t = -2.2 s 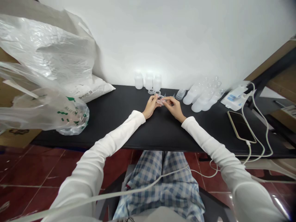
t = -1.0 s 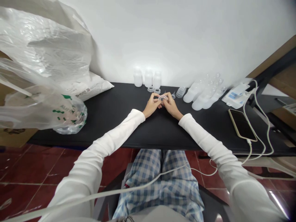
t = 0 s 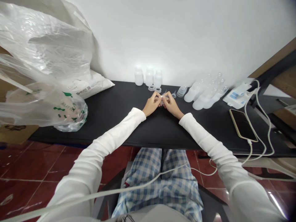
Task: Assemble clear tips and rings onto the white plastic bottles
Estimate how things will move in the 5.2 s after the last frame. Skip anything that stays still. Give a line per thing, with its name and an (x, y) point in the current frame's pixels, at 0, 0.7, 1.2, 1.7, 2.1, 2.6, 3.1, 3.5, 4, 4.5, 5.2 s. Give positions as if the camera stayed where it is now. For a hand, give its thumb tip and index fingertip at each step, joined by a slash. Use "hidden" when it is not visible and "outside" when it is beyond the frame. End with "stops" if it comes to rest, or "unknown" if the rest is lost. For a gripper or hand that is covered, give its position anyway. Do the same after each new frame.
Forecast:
left hand: (164, 97)/(160, 99) (164, 99)/(160, 98) (163, 99)/(160, 97) (163, 99)/(160, 98) (163, 99)/(159, 99) (163, 98)/(160, 100) (164, 99)/(160, 99) (163, 99)/(159, 99) (164, 101)/(159, 98) (162, 100)/(159, 96) (141, 82)/(133, 76)

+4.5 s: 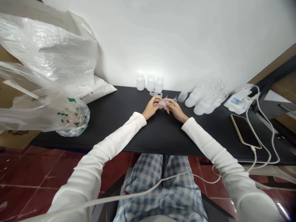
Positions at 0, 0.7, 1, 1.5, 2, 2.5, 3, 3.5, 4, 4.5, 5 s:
white plastic bottle: (141, 83) (140, 82) (138, 82) (152, 102) (147, 105) (146, 105) (147, 104) (147, 104) (153, 105) (152, 103) (154, 104)
clear pointed tip: (165, 100) (166, 103) (167, 102) (168, 101) (165, 104) (165, 106) (166, 105) (165, 104) (168, 107) (166, 106) (169, 104)
left hand: (163, 104)/(160, 100) (142, 87)/(134, 81) (141, 88)/(136, 85) (150, 107)/(153, 98) (147, 94)/(150, 103) (147, 93)/(150, 105) (146, 92)/(149, 102) (148, 94)/(151, 103) (154, 104)/(154, 99) (151, 94)/(151, 99) (156, 108)/(155, 99)
right hand: (166, 101)/(165, 100) (165, 103)/(166, 104) (165, 103)/(167, 102) (166, 103)/(168, 100) (165, 106)/(163, 107) (166, 108)/(164, 112) (166, 107)/(161, 103) (165, 107)/(161, 105) (166, 102)/(169, 110) (163, 109)/(163, 103) (167, 102)/(167, 105)

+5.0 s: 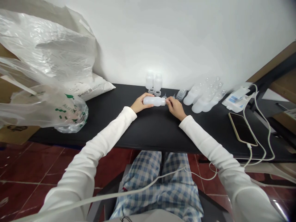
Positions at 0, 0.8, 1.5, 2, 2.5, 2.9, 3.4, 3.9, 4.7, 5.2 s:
white plastic bottle: (152, 101) (152, 102) (147, 98) (148, 98) (147, 97) (149, 99) (148, 102) (152, 105) (155, 102) (166, 105)
translucent screw ring: (163, 102) (162, 104) (158, 98) (157, 98) (157, 96) (158, 99) (157, 104) (161, 108) (165, 104) (174, 98)
clear pointed tip: (167, 102) (166, 104) (162, 98) (162, 98) (161, 96) (162, 99) (162, 105) (165, 110) (173, 101) (178, 95)
clear dome cap: (181, 94) (181, 94) (181, 93) (180, 93) (174, 95) (166, 100) (162, 105) (165, 110) (170, 104) (179, 95)
left hand: (155, 106)/(153, 97) (153, 97)/(151, 99) (145, 91)/(145, 94) (144, 92)/(145, 94) (143, 90)/(144, 94) (145, 91)/(146, 95) (145, 92)/(145, 99) (151, 94)/(151, 101) (154, 95)/(152, 99) (163, 113)/(165, 101)
right hand: (166, 100)/(165, 103) (160, 108)/(161, 101) (177, 93)/(175, 88) (179, 92)/(179, 87) (175, 94)/(177, 88) (163, 102)/(166, 97) (161, 109)/(160, 108) (157, 111)/(160, 105) (164, 101)/(167, 101) (175, 91)/(176, 93)

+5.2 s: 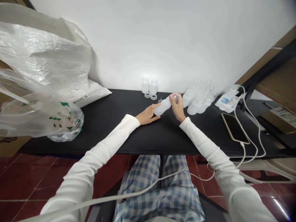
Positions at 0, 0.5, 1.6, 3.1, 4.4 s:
white plastic bottle: (162, 108) (182, 103) hidden hidden hidden
clear dome cap: (174, 98) (189, 94) hidden hidden hidden
translucent screw ring: (154, 97) (154, 97) (152, 102) (159, 103) (160, 104)
left hand: (160, 116)/(161, 104) (156, 107)/(157, 99) (150, 96)/(149, 101) (160, 106)/(157, 101) (161, 102)/(158, 103)
right hand: (170, 94)/(171, 96) (183, 94)/(185, 90) (160, 104)/(158, 100) (158, 106)/(161, 103) (160, 103)/(162, 105)

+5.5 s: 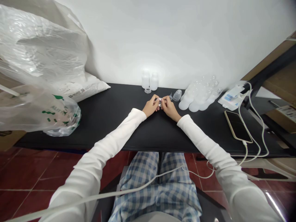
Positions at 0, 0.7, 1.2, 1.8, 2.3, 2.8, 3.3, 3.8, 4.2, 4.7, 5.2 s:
clear pointed tip: (160, 104) (160, 104) (160, 103) (160, 102) (160, 102) (160, 102) (161, 103) (161, 104) (161, 102) (161, 98) (165, 100)
left hand: (161, 100)/(159, 101) (160, 102)/(160, 101) (160, 102)/(159, 101) (160, 104)/(158, 100) (163, 104)/(159, 100) (160, 105)/(159, 101) (160, 101)/(159, 101) (160, 101)/(159, 102) (161, 101)/(159, 101) (160, 104)/(156, 97) (146, 97)/(144, 89)

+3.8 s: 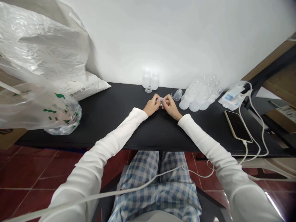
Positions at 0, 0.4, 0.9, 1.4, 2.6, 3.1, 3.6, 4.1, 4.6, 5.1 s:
white plastic bottle: (146, 80) (146, 80) (146, 80) (146, 80) (152, 97) (152, 101) (153, 100) (156, 99) (155, 98) (150, 94)
translucent screw ring: (161, 100) (161, 100) (159, 102) (162, 102) (162, 96) (162, 100) (162, 100) (165, 100) (164, 99) (157, 89)
clear pointed tip: (161, 103) (161, 102) (161, 97) (166, 99) (166, 97) (166, 99) (166, 100) (169, 100) (165, 93) (161, 86)
left hand: (161, 101)/(160, 101) (161, 101)/(160, 101) (161, 103)/(157, 96) (146, 96)/(145, 89) (151, 101)/(152, 92) (155, 106)/(154, 97) (154, 106)/(155, 96) (155, 102)/(158, 94) (154, 100)/(156, 93) (153, 99)/(148, 91)
right hand: (161, 99)/(164, 101) (160, 99)/(163, 101) (161, 99)/(160, 99) (162, 97)/(167, 100) (164, 98)/(166, 95) (164, 100)/(163, 97) (160, 105)/(160, 98) (163, 101)/(163, 100) (166, 95)/(165, 100) (170, 97)/(173, 88)

